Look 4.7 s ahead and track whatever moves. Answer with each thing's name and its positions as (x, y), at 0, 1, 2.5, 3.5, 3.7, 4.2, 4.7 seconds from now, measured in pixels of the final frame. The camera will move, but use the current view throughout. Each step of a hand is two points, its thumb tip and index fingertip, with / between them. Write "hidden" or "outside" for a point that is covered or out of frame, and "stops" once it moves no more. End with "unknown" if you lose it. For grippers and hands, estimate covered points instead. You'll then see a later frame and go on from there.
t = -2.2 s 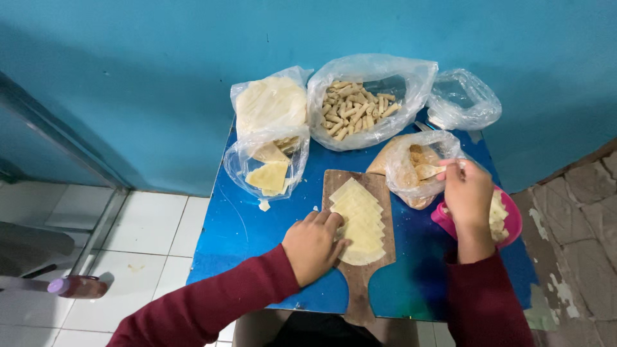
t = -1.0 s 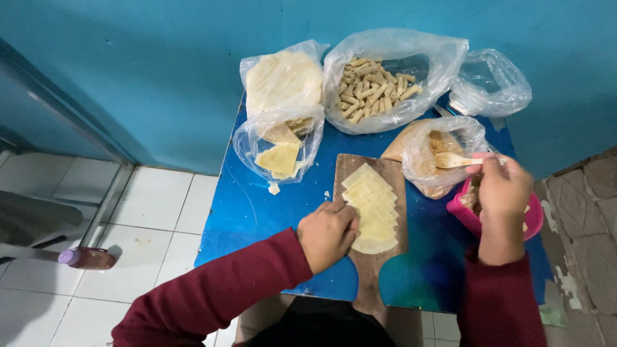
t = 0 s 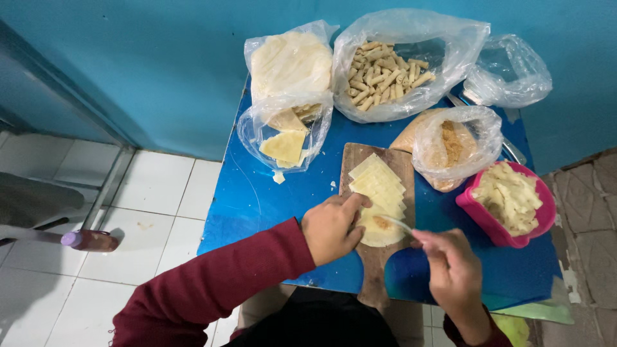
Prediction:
white plastic spoon: (398, 224) (458, 160) stops
thin yellow pastry wrapper: (381, 229) (381, 229) (376, 227) (376, 223) (374, 219) stops
left hand: (361, 229)/(367, 204) (357, 226)/(367, 200) (364, 233)/(373, 229) (369, 223)/(371, 217) (370, 228)/(370, 217) (370, 218)/(371, 214) (369, 223)/(369, 218)
right hand: (428, 242)/(421, 233) (438, 193)/(451, 178) (391, 240)/(389, 229) (383, 223)/(381, 220) (381, 228)/(380, 222) (382, 218)/(381, 214) (382, 221)/(383, 220)

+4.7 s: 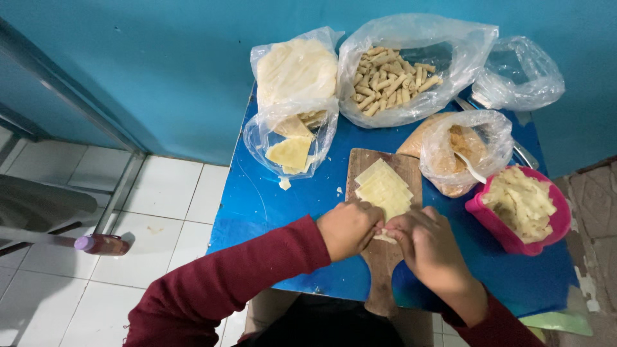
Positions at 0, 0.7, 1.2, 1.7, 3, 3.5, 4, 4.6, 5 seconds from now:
thin yellow pastry wrapper: (383, 226) (381, 215) (389, 199) (402, 205) (427, 203) (439, 210) (437, 208) (405, 187) (441, 89)
right hand: (390, 230)/(391, 229) (394, 228)/(384, 215) (402, 213)/(399, 199) (418, 205)/(402, 201) (452, 200)/(432, 196) (468, 212)/(446, 207) (469, 206)/(443, 204) (422, 179)/(413, 171) (438, 100)/(429, 79)

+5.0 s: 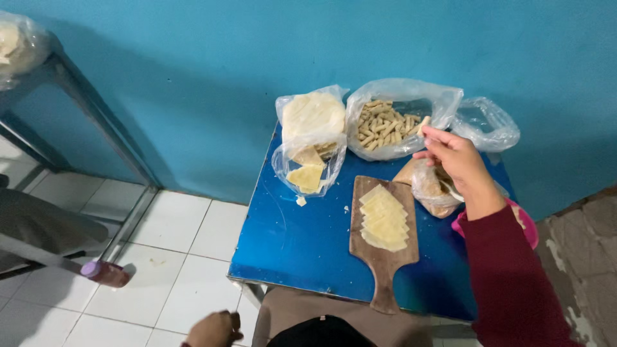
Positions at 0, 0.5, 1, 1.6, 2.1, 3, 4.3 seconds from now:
white plastic spoon: hidden hidden hidden (463, 175) (474, 178) (407, 228) (458, 186)
left hand: (243, 336)/(236, 329) (360, 268)/(354, 262) (381, 196)/(368, 202) (374, 246)/(377, 181) (372, 250)/(378, 188) (371, 230)/(363, 224) (382, 224)/(390, 214)
right hand: (422, 132)/(416, 119) (416, 134)/(417, 118) (455, 180)/(461, 171) (470, 161)/(465, 162) (495, 170)/(489, 170) (426, 227)/(420, 225) (451, 194)/(465, 175)

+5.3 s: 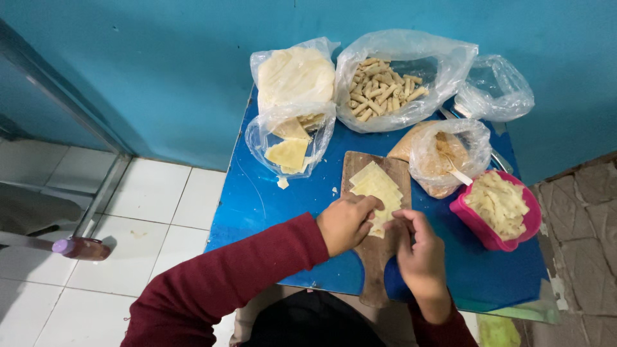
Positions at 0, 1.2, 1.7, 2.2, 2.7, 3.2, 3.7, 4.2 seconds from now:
thin yellow pastry wrapper: (380, 224) (382, 224) (379, 221) (383, 218) (381, 219) (377, 222) (381, 211) (380, 210)
left hand: (369, 223)/(380, 207) (374, 223)/(371, 219) (373, 213)/(371, 214) (375, 218)/(368, 214) (372, 214)/(373, 210) (370, 221)/(373, 214) (372, 210)/(373, 209) (374, 212)/(374, 207)
right hand: (397, 224)/(399, 212) (389, 234)/(390, 224) (380, 229)/(390, 220) (384, 222)/(394, 221) (385, 221)/(388, 219) (382, 224)/(385, 221) (381, 216)/(387, 209) (384, 213)/(387, 210)

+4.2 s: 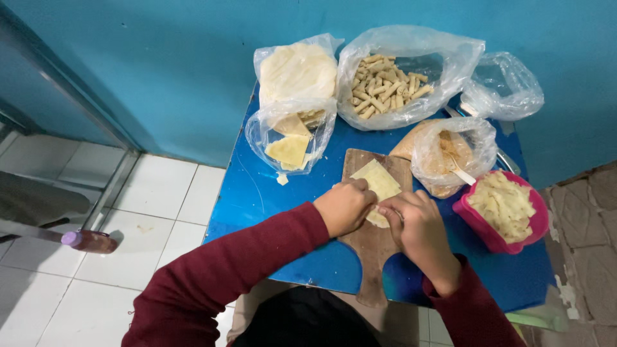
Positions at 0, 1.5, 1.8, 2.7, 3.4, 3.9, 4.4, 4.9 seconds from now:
white plastic spoon: (460, 173) (460, 173) (462, 169) (470, 155) (405, 194) (395, 206) (392, 211) (468, 161)
thin yellow pastry wrapper: (377, 206) (383, 179) hidden hidden hidden hidden hidden hidden
left hand: (371, 208)/(371, 204) (387, 181)/(387, 177) (404, 99)/(411, 47) (362, 204)/(354, 190) (364, 201)/(359, 194) (363, 205)/(364, 190) (361, 200)/(366, 181) (368, 198)/(374, 185)
right hand: (381, 210)/(384, 206) (420, 179)/(417, 170) (465, 171)/(498, 156) (496, 142)/(484, 142) (428, 181)/(417, 185) (406, 216)/(401, 212) (400, 225)/(395, 218) (477, 174)/(470, 172)

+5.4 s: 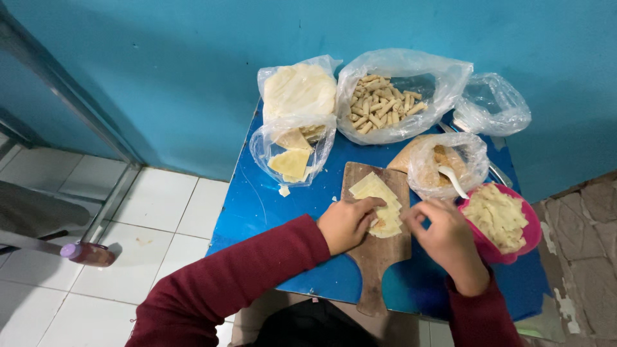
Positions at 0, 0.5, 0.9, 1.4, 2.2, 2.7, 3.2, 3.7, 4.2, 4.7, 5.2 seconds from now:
left hand: (373, 216)/(383, 203) (369, 223)/(383, 203) (370, 224)/(378, 215) (373, 232)/(370, 221) (369, 212)/(370, 214) (371, 212)/(371, 212) (371, 211)/(370, 211) (371, 211)/(370, 212) (368, 214)/(368, 214) (378, 214)/(371, 210) (374, 218)/(373, 213)
right hand: (408, 215)/(417, 214) (394, 230)/(401, 227) (398, 223)/(394, 216) (387, 229)/(389, 224) (379, 230)/(389, 220) (384, 229)/(390, 221) (388, 230)/(389, 221) (388, 233)/(391, 229) (389, 235)/(393, 219) (386, 222)/(391, 219) (386, 222)/(383, 215)

